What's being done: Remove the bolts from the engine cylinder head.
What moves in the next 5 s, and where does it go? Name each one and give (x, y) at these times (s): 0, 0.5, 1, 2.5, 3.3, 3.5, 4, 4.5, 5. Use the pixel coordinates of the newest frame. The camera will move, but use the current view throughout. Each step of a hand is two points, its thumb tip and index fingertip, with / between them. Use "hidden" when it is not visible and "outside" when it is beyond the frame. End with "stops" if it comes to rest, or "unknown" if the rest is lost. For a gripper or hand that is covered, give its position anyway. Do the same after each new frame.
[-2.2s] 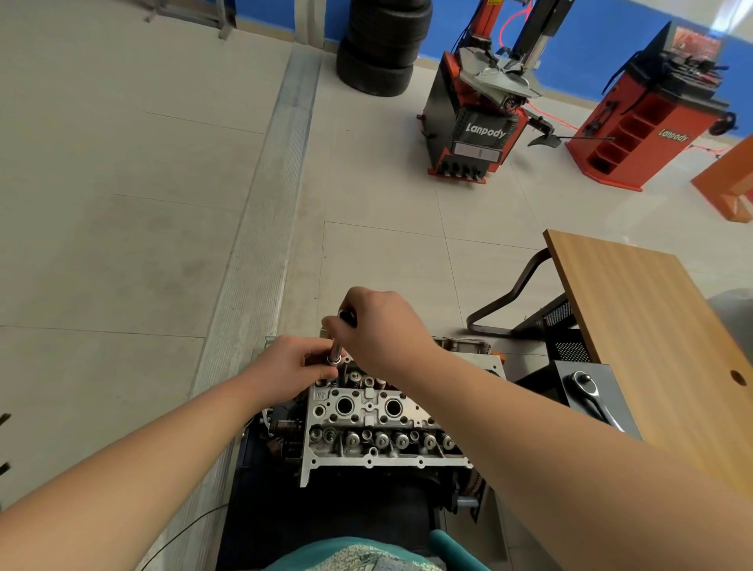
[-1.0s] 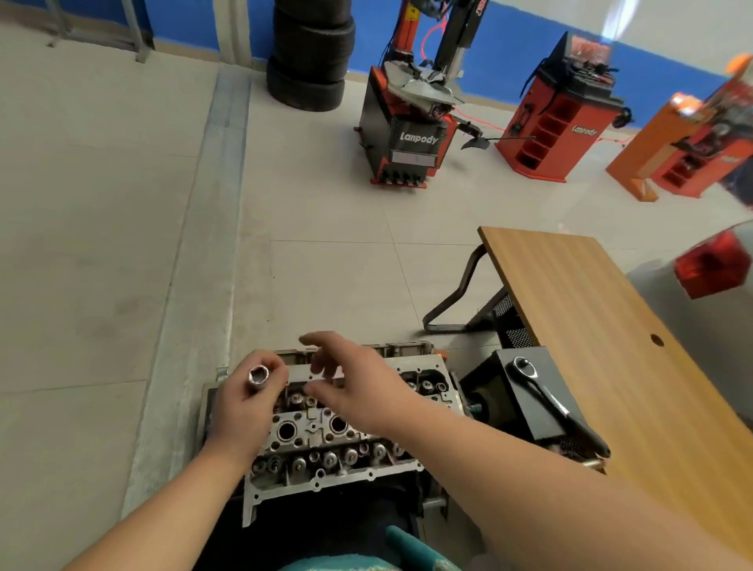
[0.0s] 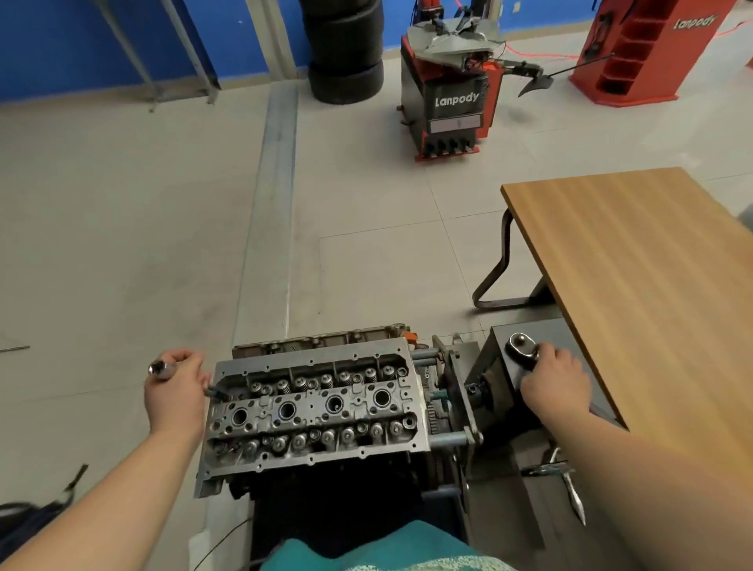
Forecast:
ratchet wrench with red and black handle: (548, 372) (497, 387) (130, 373) (2, 456) (78, 429) (117, 419) (123, 425) (135, 432) (94, 432)
chrome socket extension bar: (184, 379) (184, 382) (189, 374) hidden hidden hidden hidden (160, 399) (155, 391)
left hand: (197, 361)/(197, 357) (198, 359)/(200, 360) (208, 359)/(212, 362) (194, 373)/(196, 378) (209, 375)/(200, 386) (198, 374)/(201, 380) (209, 374)/(198, 376) (119, 332)/(136, 317) (188, 332)/(191, 341)
right hand: (529, 377)/(541, 351) (491, 380)/(482, 353) (194, 337)/(214, 356) (114, 367)/(140, 393) (146, 383)/(176, 373) (192, 373)/(185, 371) (191, 380)/(177, 376) (180, 392)/(177, 383) (200, 438)/(199, 435)

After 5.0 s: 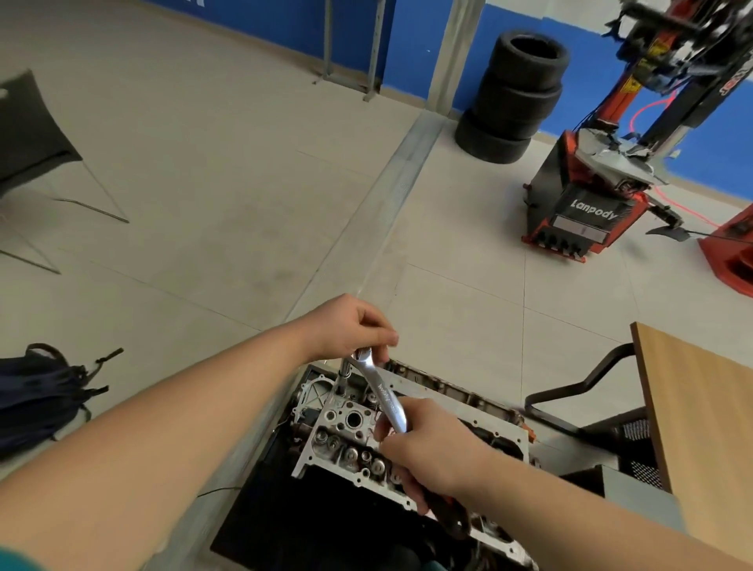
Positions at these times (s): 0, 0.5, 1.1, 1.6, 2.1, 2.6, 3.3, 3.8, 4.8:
ratchet wrench with red and black handle: (400, 426) (408, 431) (433, 399) (418, 320) (424, 357) (437, 392) (438, 395) (424, 345) (436, 382)
chrome socket extension bar: (345, 372) (350, 378) hidden hidden (355, 363) hidden hidden (339, 387) hidden
left hand: (398, 336)/(393, 345) (388, 338)/(374, 355) (383, 328)/(376, 353) (382, 337)/(374, 336) (390, 344)/(392, 331) (392, 362)/(381, 359) (390, 364)/(387, 359) (381, 346)/(360, 344) (392, 366)/(379, 362)
right hand: (392, 450)/(383, 442) (407, 452)/(400, 450) (441, 421)/(427, 419) (438, 310)/(426, 319) (432, 356)/(422, 354) (412, 382)/(409, 375) (407, 384)/(408, 367) (392, 344)/(393, 339) (398, 378)/(398, 365)

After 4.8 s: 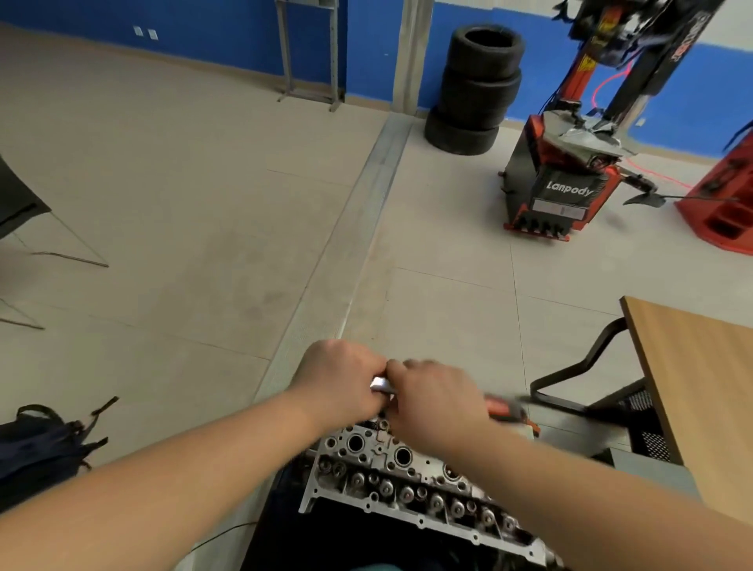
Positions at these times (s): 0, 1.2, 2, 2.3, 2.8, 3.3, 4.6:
ratchet wrench with red and black handle: (429, 397) (387, 454) (379, 368) (386, 454) (380, 370) (352, 496) (409, 389)
left hand: (382, 387)/(369, 384) (347, 405)/(370, 386) (343, 397)/(355, 377) (347, 405)/(361, 379) (347, 400)/(354, 380) (347, 407)/(359, 399) (338, 408)/(341, 394)
right hand: (390, 399)/(389, 384) (331, 355)/(330, 376) (307, 366)/(317, 378) (320, 362)/(331, 397) (315, 371)/(322, 384) (335, 356)/(354, 365) (344, 385)/(324, 362)

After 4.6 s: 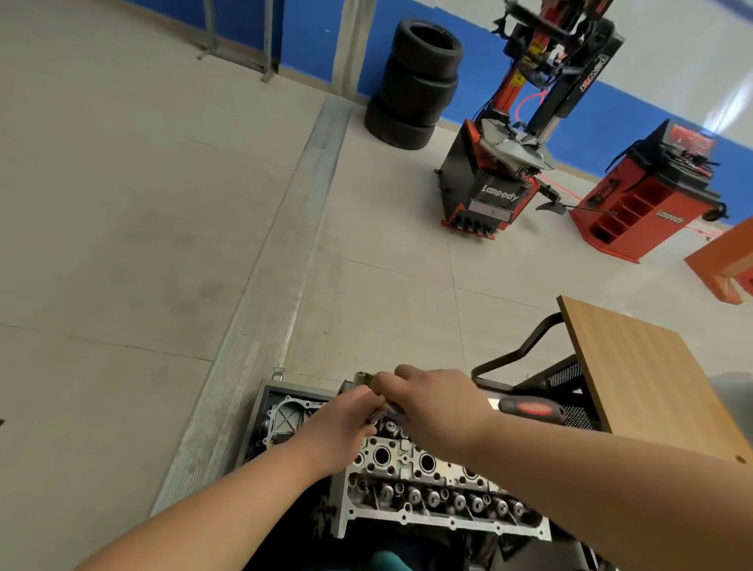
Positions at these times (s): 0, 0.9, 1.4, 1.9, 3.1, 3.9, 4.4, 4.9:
ratchet wrench with red and black handle: (473, 406) (470, 393) (465, 375) (409, 498) (475, 386) (481, 399) (441, 465) (441, 348)
left hand: (373, 425)/(387, 412) (374, 418)/(380, 407) (379, 420)/(387, 403) (375, 426)/(382, 427) (381, 403)/(378, 414) (385, 395)/(401, 399) (397, 388)/(405, 405) (376, 405)/(391, 407)
right hand: (396, 405)/(377, 383) (373, 383)/(386, 373) (380, 393)/(394, 381) (367, 413)/(395, 370) (378, 397)/(395, 372) (380, 397)/(397, 382) (375, 417)/(396, 372) (362, 404)/(375, 378)

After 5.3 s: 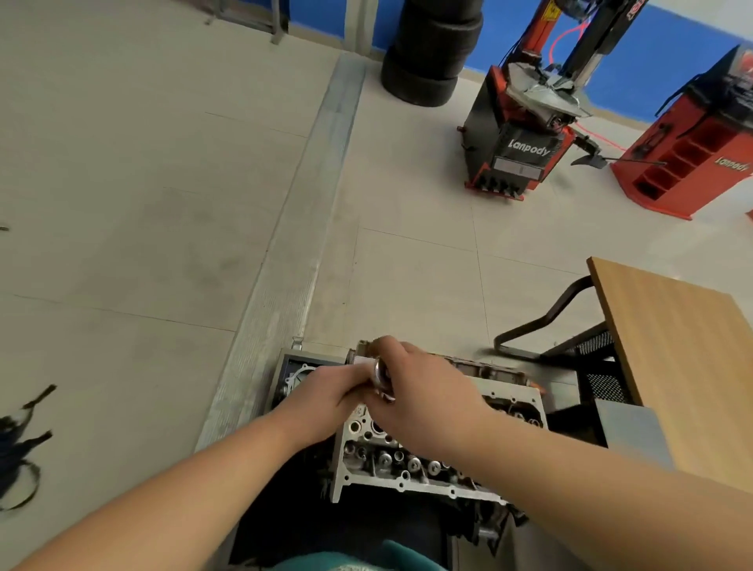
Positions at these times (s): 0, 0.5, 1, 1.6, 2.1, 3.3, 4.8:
ratchet wrench with red and black handle: (441, 436) (418, 344) (459, 412) (466, 427) (443, 328) (477, 423) (446, 318)
chrome socket extension bar: hidden (365, 383) (371, 374) (378, 378) (371, 373) (415, 391) (394, 387)
left hand: (370, 382)/(392, 387) (386, 371)/(395, 364) (384, 368)/(393, 359) (385, 371)/(395, 362) (381, 369)/(385, 367) (454, 336)/(414, 353) (391, 343)/(384, 357)
right hand: (371, 383)/(371, 349) (429, 344)/(366, 343) (449, 429)/(409, 397) (454, 433)/(451, 418) (455, 315)/(441, 307) (488, 460)/(491, 422) (495, 306)/(494, 299)

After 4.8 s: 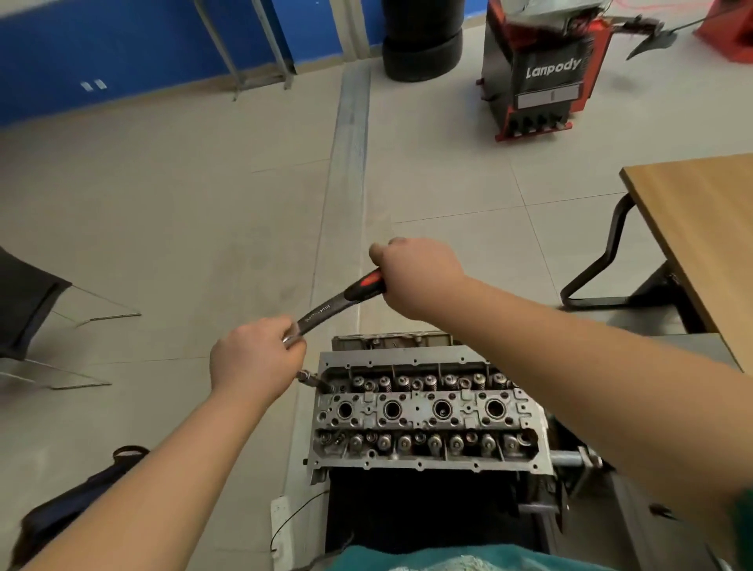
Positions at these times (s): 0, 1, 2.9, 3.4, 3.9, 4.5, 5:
ratchet wrench with red and black handle: (341, 301) (364, 354) (248, 326) (200, 407) (229, 468) (352, 420) (358, 299)
chrome socket extension bar: (304, 376) (315, 374) (296, 377) (267, 389) (265, 409) (294, 396) (288, 375)
left hand: (295, 338)/(284, 351) (303, 336)/(284, 350) (278, 419)/(283, 382) unknown
right hand: (396, 275)/(388, 269) (438, 335)/(416, 341) (173, 290)/(176, 296) (108, 458)/(117, 453) outside/(166, 570) (384, 512)/(354, 482) (393, 292)/(393, 286)

